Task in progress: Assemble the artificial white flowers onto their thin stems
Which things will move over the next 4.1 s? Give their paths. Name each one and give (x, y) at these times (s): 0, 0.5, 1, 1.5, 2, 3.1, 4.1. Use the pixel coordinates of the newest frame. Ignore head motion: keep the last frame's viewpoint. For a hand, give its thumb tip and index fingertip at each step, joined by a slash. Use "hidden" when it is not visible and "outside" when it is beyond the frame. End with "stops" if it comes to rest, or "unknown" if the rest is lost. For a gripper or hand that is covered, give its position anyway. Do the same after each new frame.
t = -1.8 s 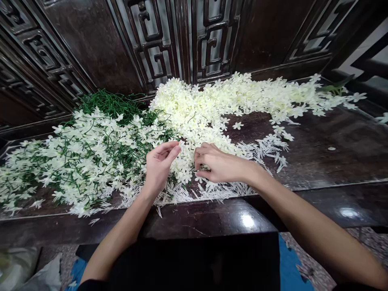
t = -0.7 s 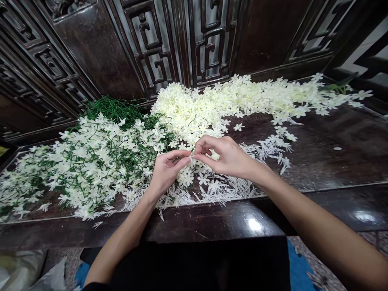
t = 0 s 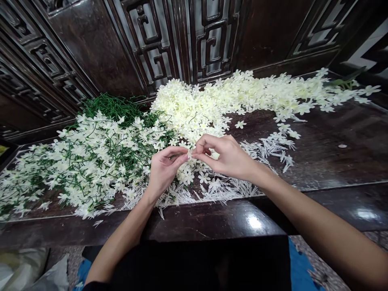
left hand: (190, 157)/(191, 150) (192, 159)/(194, 152) (192, 159)/(195, 153) (186, 153)/(184, 144) (190, 157)/(188, 149) (186, 154)/(185, 145) (185, 151)/(188, 150)
right hand: (195, 156)/(197, 157) (198, 155)/(198, 156) (197, 155)/(202, 156) (193, 152)/(204, 150) (193, 155)/(210, 152) (187, 161)/(184, 152) (193, 157)/(187, 154)

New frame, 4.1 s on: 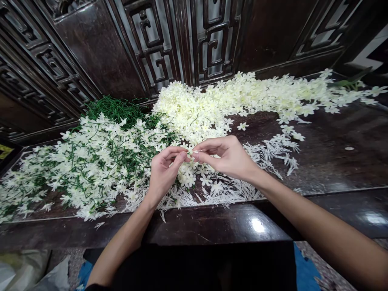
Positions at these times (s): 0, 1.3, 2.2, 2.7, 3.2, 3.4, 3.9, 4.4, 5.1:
thin green stem: (188, 154) (186, 158) (174, 149) (187, 147) (187, 153) (187, 154) (187, 157) (179, 155) (179, 156)
small white artificial flower: hidden hidden hidden (197, 145) (191, 153) (190, 153) (190, 156) (183, 154) (183, 157)
left hand: (187, 153)/(190, 152) (189, 157)/(193, 162) (173, 146)/(166, 143) (187, 155)/(187, 146) (195, 161)/(193, 150) (195, 161)/(194, 148) (194, 160)/(192, 157) (187, 156)/(185, 152) (182, 155)/(185, 153)
right hand: (195, 159)/(189, 157) (196, 159)/(188, 162) (198, 161)/(195, 164) (200, 147)/(195, 145) (194, 159)/(193, 151) (193, 159)/(192, 153) (194, 160)/(193, 155) (202, 174)/(194, 175) (205, 164)/(194, 169)

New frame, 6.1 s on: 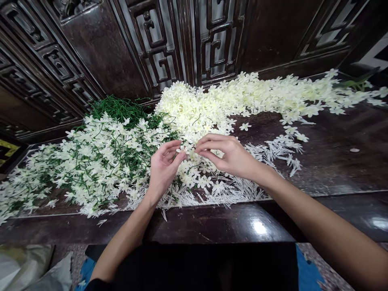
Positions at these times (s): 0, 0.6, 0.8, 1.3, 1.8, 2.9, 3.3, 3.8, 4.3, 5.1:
thin green stem: (184, 148) (186, 148) (185, 151) (186, 151) (187, 152) (190, 154) (186, 148) (189, 154) stops
left hand: (187, 153)/(182, 143) (188, 155)/(187, 146) (191, 155)/(188, 146) (190, 156)/(189, 147) (190, 156)/(191, 150) (193, 158)/(194, 153) (177, 147)/(179, 142) (196, 160)/(194, 152) (188, 154)/(192, 155) (192, 156)/(194, 156)

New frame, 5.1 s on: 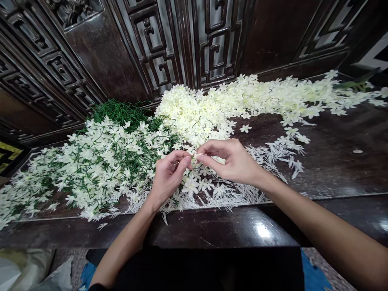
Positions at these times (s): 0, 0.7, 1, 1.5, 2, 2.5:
left hand: (193, 159)/(195, 159) (194, 161)/(195, 164) (194, 161)/(194, 163) (194, 162)/(195, 166) stops

